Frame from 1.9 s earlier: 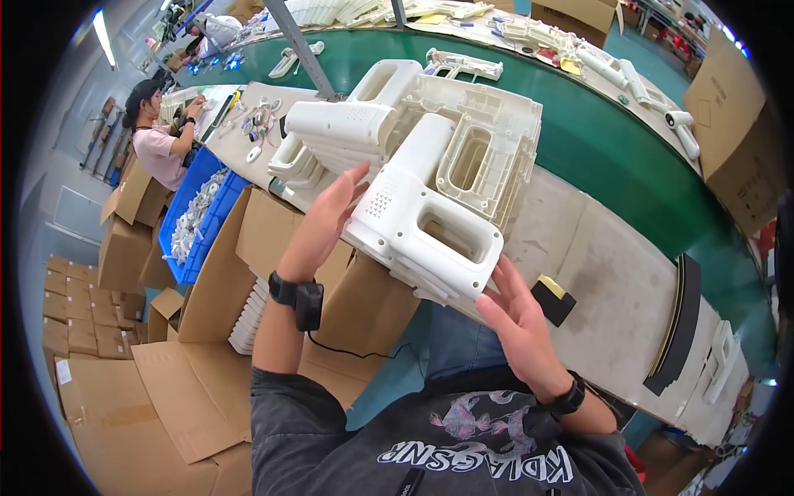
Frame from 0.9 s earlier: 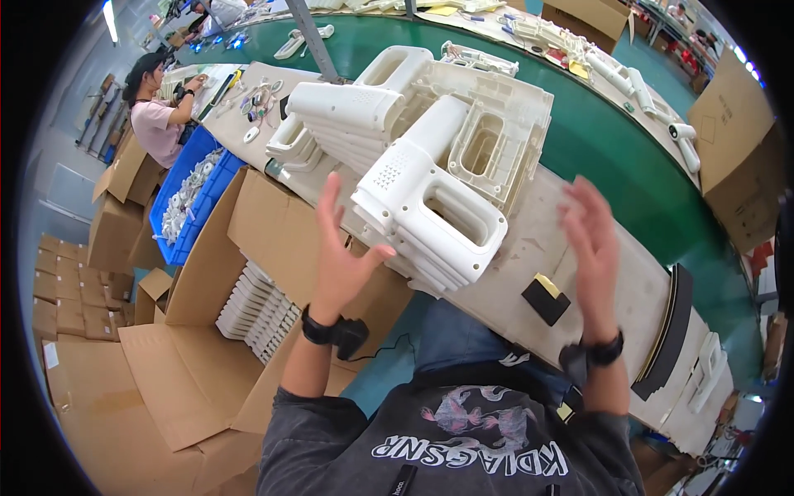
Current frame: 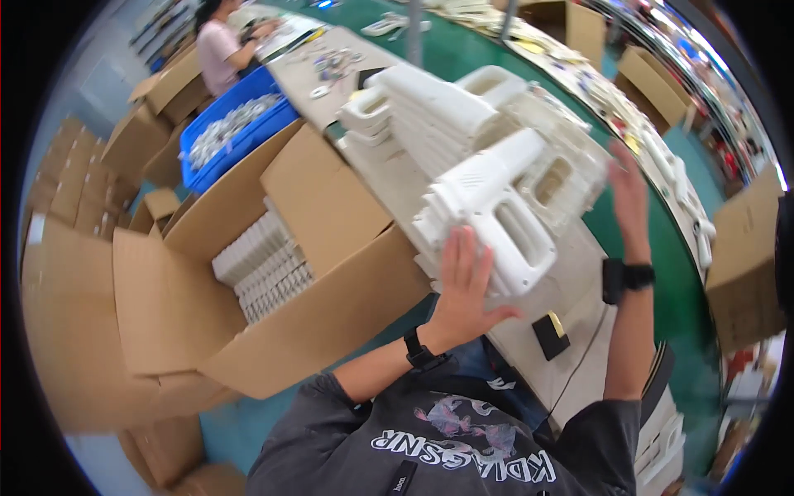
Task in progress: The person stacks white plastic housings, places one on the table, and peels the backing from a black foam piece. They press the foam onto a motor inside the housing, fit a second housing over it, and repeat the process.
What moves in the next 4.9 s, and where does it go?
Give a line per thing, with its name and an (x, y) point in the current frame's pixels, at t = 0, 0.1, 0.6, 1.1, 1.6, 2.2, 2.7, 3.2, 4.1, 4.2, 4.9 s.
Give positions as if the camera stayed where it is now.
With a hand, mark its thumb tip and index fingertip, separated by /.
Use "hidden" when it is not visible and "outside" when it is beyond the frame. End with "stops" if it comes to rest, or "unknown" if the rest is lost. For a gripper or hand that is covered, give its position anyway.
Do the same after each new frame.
bunch of three white housings: hidden hidden (287, 218) (290, 220) (281, 217) (278, 229) (206, 242) (267, 206) (359, 184) (359, 184) (371, 179)
left hand: (516, 303)/(479, 238) (481, 314)/(448, 251) (282, 231)/(275, 247) (310, 229)/(288, 234) (306, 230)/(271, 229) (293, 232)/(282, 235) (196, 262)/(197, 255) (228, 248)/(248, 214) (326, 179)/(340, 179) (327, 178)/(339, 178) (337, 166)/(351, 172)
right hand: (612, 161)/(615, 144) (647, 180)/(646, 164) (657, 316)/(655, 311) (628, 346)/(627, 348) (630, 344)/(632, 343) (632, 350)/(633, 346) (626, 347)/(628, 342) stops

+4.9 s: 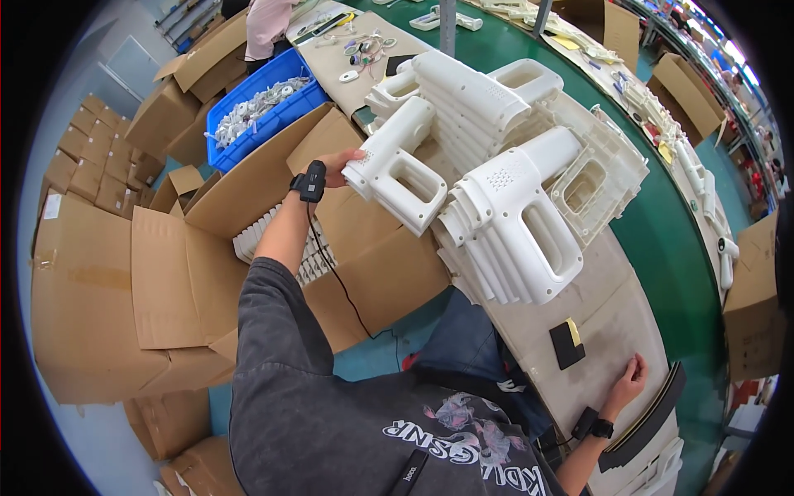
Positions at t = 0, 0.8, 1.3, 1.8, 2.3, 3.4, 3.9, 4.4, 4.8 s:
bunch of three white housings: (395, 167) (400, 162) (403, 160) (405, 158) (402, 160) (406, 171) (358, 188) (261, 309) (328, 269)
left hand: (360, 153)/(374, 159) (365, 148)/(379, 152) (368, 147)/(382, 152) (368, 145)/(383, 149) (369, 146)/(382, 149) (381, 155)/(387, 158) (319, 187)/(338, 181) (255, 259)/(276, 237) (328, 224)/(373, 208)
right hand: (634, 359)/(635, 353) (635, 359)/(636, 354) (635, 358)/(636, 353) (634, 358)/(635, 353) (636, 356)/(637, 351) (640, 355)/(642, 349) (637, 356)/(638, 350) (630, 354)/(631, 349) (592, 345)/(605, 330)

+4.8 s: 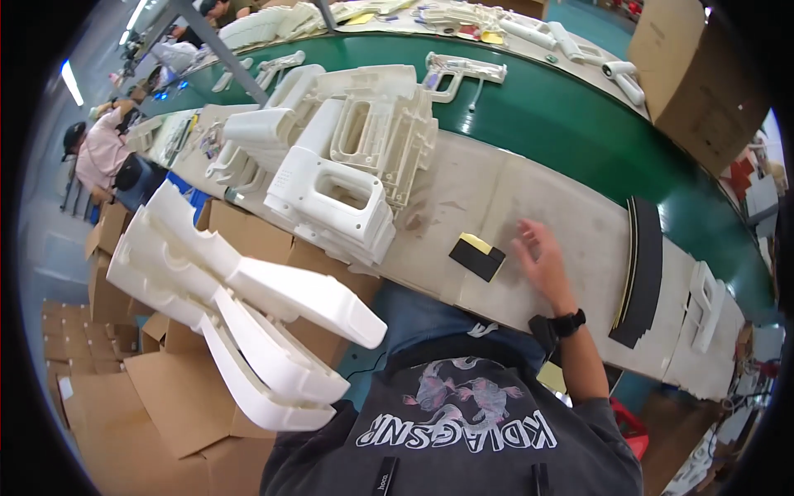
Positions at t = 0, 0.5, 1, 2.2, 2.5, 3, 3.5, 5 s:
bunch of three white housings: (236, 310) (188, 262) (248, 215) (259, 208) (247, 223) (267, 203) (273, 205) (266, 224)
left hand: (217, 279)/(243, 252) (181, 312)/(184, 280) (244, 232)/(238, 225) (258, 233)/(237, 217) (254, 247)/(224, 234) (295, 227)/(248, 228) (300, 234)/(252, 222) (291, 250)/(255, 235)
right hand: (519, 243)/(523, 222) (498, 248)/(496, 224) (516, 226)/(514, 222) stops

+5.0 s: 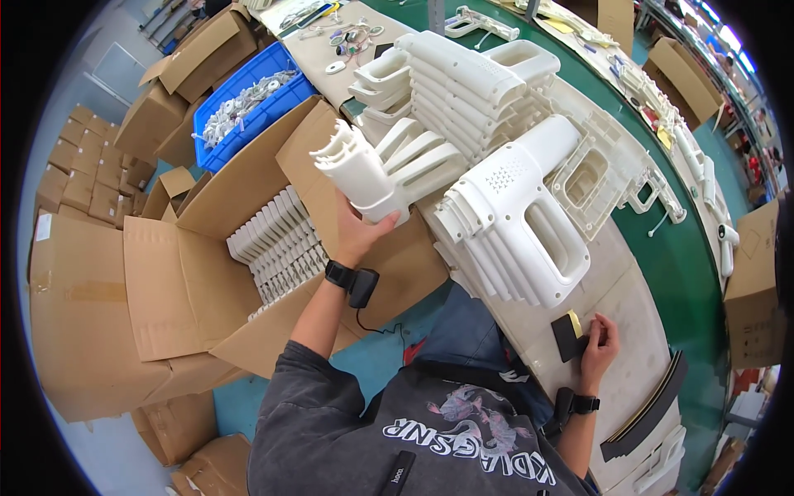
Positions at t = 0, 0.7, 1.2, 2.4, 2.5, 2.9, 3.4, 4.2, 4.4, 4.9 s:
bunch of three white housings: (382, 171) (314, 197) (357, 175) (416, 141) (417, 141) (422, 142) (430, 140) (426, 137) (426, 140) (448, 127)
left hand: (397, 217)/(360, 174) (314, 230)/(310, 202) (322, 224)/(345, 180) (377, 153)/(401, 134) (381, 149)/(402, 132) (407, 139)/(403, 134) (419, 137)/(396, 124) (434, 151)/(409, 132) (431, 152)/(406, 132) (403, 180)/(387, 165)
right hand: (596, 321)/(596, 316) (599, 318)/(599, 313) (660, 296)/(664, 281) (408, 112)/(443, 71) (406, 115)/(445, 74) (413, 124)/(446, 83) (429, 115)/(441, 90) (448, 137)/(443, 101) (447, 137)/(448, 107) (503, 98)/(498, 63)

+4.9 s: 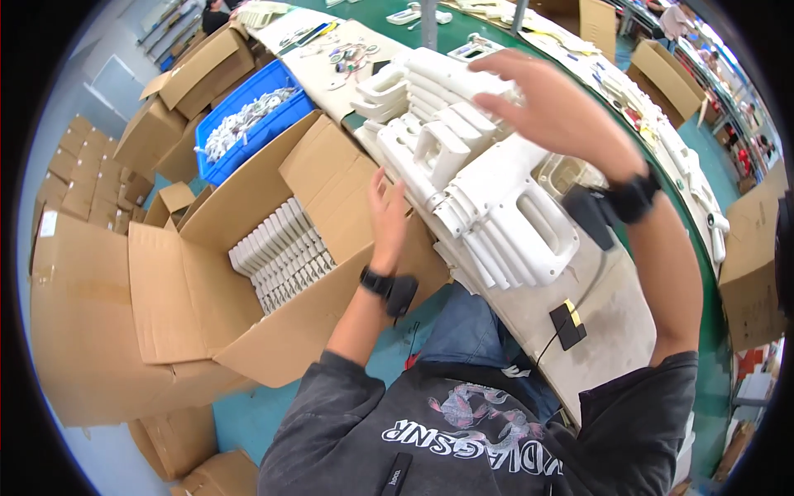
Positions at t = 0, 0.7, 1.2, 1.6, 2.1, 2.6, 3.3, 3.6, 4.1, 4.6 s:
white housing with motor and wires: (658, 205) (658, 205) (665, 219) (675, 228) (643, 323) (617, 327) (591, 317) stops
black foam sheet with yellow backing: (568, 325) (568, 325) (568, 325) (568, 325) (568, 325) (545, 324) (558, 335) (546, 346) (542, 336) (539, 333)
small black foam pad: hidden hidden hidden hidden hidden hidden hidden (564, 355) (610, 312) (605, 310)
left hand: (400, 185)/(385, 173) (502, 381)/(496, 383) (532, 372)/(536, 367) (540, 344)/(548, 339) (556, 325)/(562, 295) (536, 330)/(535, 308) (555, 340)/(555, 326) (542, 358)/(548, 340) (538, 343)/(542, 323) (536, 340)/(536, 324)
right hand: (489, 101)/(483, 72) (656, 249)/(671, 237) (626, 216)/(648, 218) (657, 237)/(676, 237) (600, 352)/(626, 355) (565, 361)/(588, 355) (583, 360)/(592, 345) (566, 362)/(569, 344) (606, 317)/(615, 306) (600, 314)/(610, 301)

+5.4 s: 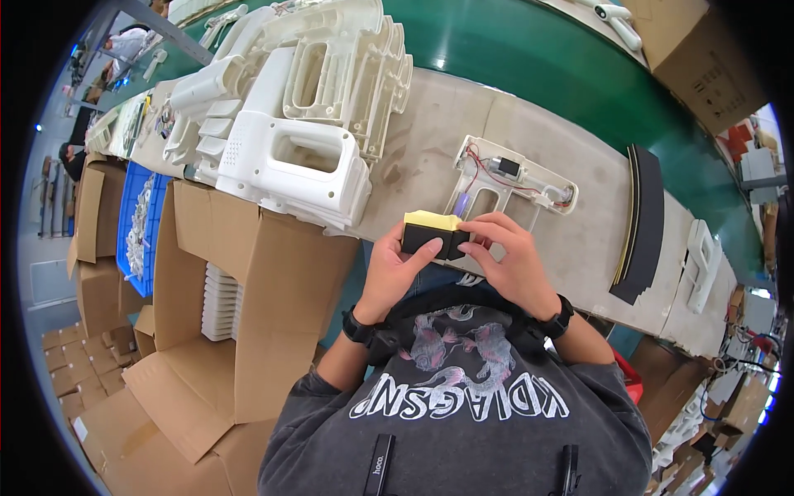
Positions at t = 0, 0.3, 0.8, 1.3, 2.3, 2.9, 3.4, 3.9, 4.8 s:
black foam sheet with yellow backing: (433, 236) (426, 245) (412, 253) (416, 256) (579, 247) stops
small black foam pad: hidden (459, 254) (465, 207) (457, 210) (458, 205) (458, 205) (458, 205) (458, 205) hidden
single white housing cover: (213, 77) (213, 77) (213, 77) (213, 77) (213, 77) (217, 61) (240, 41) outside (493, 204)
left hand: (439, 243)/(438, 221) (433, 252)/(435, 229) (411, 256)/(412, 235) (416, 259)/(417, 239) (227, 151)/(220, 135) (228, 64)/(210, 50) (252, 53)/(234, 52) (225, 23)/outside (436, 261)/(462, 255)
right hand: (466, 252)/(460, 226) (464, 260)/(456, 242) (479, 212)/(466, 195) (477, 210)/(457, 202) (582, 273)/(586, 236) (586, 261)/(593, 230) (584, 273)/(591, 244) (609, 239)/(612, 217) (560, 224)/(562, 171)

